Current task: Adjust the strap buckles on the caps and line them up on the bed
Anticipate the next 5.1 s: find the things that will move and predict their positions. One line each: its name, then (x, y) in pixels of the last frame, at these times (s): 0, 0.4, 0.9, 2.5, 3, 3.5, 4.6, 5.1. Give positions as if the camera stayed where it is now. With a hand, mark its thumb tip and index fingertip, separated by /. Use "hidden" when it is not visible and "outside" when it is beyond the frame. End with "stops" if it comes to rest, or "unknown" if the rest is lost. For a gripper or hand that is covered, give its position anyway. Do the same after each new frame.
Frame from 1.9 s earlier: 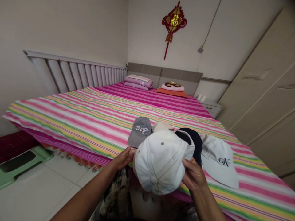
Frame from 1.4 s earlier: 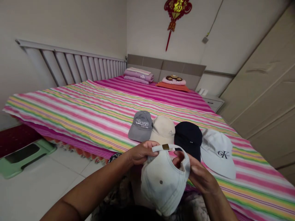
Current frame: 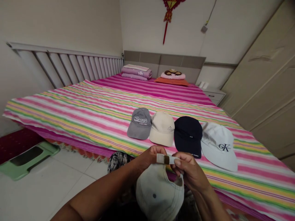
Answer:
white cap with small dark logo: (159, 190) (159, 183) (141, 174) hidden (124, 122) stops
gray Always cap: (140, 123) (140, 123) (140, 123) (166, 124) (164, 136) (155, 159) (162, 178) (155, 178)
left hand: (165, 158)/(164, 160) (150, 150)/(151, 152) (132, 139)/(135, 139) unknown
right hand: (174, 159)/(174, 166) (186, 148)/(189, 156) (157, 153)/(153, 151) (172, 138)/(175, 141) (173, 152)/(171, 149) (183, 162)/(170, 157) (170, 154)/(167, 155) (167, 159)/(162, 155)

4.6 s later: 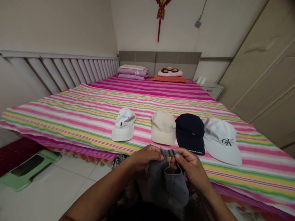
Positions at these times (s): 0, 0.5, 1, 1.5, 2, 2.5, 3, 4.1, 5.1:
gray Always cap: (168, 179) (160, 180) (161, 186) (158, 185) (158, 185) (158, 184) (159, 184) (118, 127) (118, 127)
beige cap: (164, 128) (164, 128) (164, 128) (164, 128) (164, 128) (164, 128) (164, 128) (164, 128) (157, 139)
left hand: (166, 158)/(167, 159) (164, 157)/(163, 156) (166, 160)/(166, 161) (162, 160)/(164, 161) (163, 158)/(161, 160) (162, 157)/(160, 158) (160, 159)/(159, 158) (117, 99)/(113, 97) unknown
right hand: (174, 154)/(171, 155) (172, 160)/(166, 156) (172, 158)/(169, 164) (173, 156)/(170, 157) (167, 164)/(164, 160) (170, 155)/(168, 152) (174, 148)/(172, 149) (143, 110)/(143, 111) (170, 160)/(172, 163)

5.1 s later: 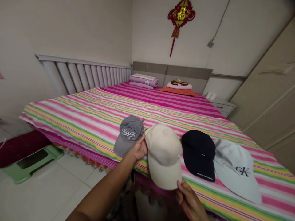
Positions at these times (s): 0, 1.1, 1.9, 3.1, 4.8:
beige cap: (164, 154) (168, 211) (166, 210) (129, 134) (134, 136)
dark navy cap: (199, 153) (199, 153) (199, 153) (199, 153) (173, 187)
right hand: (176, 181)/(178, 185) (179, 169)/(180, 176) (185, 170)/(189, 180) unknown

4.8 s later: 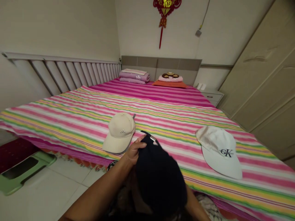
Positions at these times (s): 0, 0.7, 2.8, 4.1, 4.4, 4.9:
dark navy cap: (159, 177) (165, 199) (118, 130) stops
white CK cap: (220, 150) (220, 150) (220, 150) hidden (199, 137) (168, 183)
left hand: (147, 145)/(149, 140) (156, 163)/(161, 160) (113, 110)/(112, 110) (136, 174)/(140, 169) (151, 157)/(155, 157) (155, 151)/(155, 152)

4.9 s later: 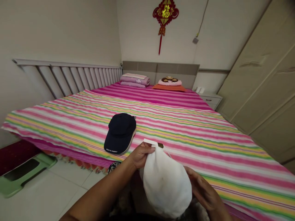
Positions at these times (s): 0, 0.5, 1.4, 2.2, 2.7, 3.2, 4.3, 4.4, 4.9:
white CK cap: (166, 180) (161, 194) (140, 184) (119, 131) (121, 132) (119, 133) (126, 131) stops
left hand: (154, 149)/(154, 150) (159, 163)/(159, 160) (134, 145)/(133, 147) (110, 104)/(110, 106) (122, 133)/(116, 120) (112, 126)/(117, 130) (117, 127)/(120, 129) (112, 144)/(111, 142) (140, 159)/(139, 173)
right hand: (193, 177)/(180, 168) (167, 162)/(169, 169) (159, 163)/(157, 162) (139, 111)/(137, 113) (128, 136)/(130, 140) (126, 135)/(127, 137) unknown

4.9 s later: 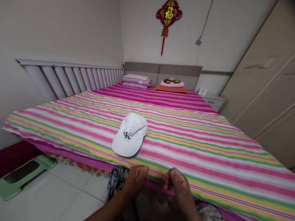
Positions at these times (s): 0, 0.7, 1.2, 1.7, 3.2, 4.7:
white CK cap: (130, 134) (130, 134) (130, 134) (130, 133) (169, 158) (179, 183)
left hand: (147, 166)/(145, 181) (147, 149)/(149, 170) (127, 157)/(125, 164) (121, 150)/(119, 154) unknown
right hand: (171, 173)/(168, 183) (208, 165)/(192, 172) (159, 188)/(161, 194) (158, 191)/(162, 199) (187, 156)/(175, 149) (198, 174)/(181, 172)

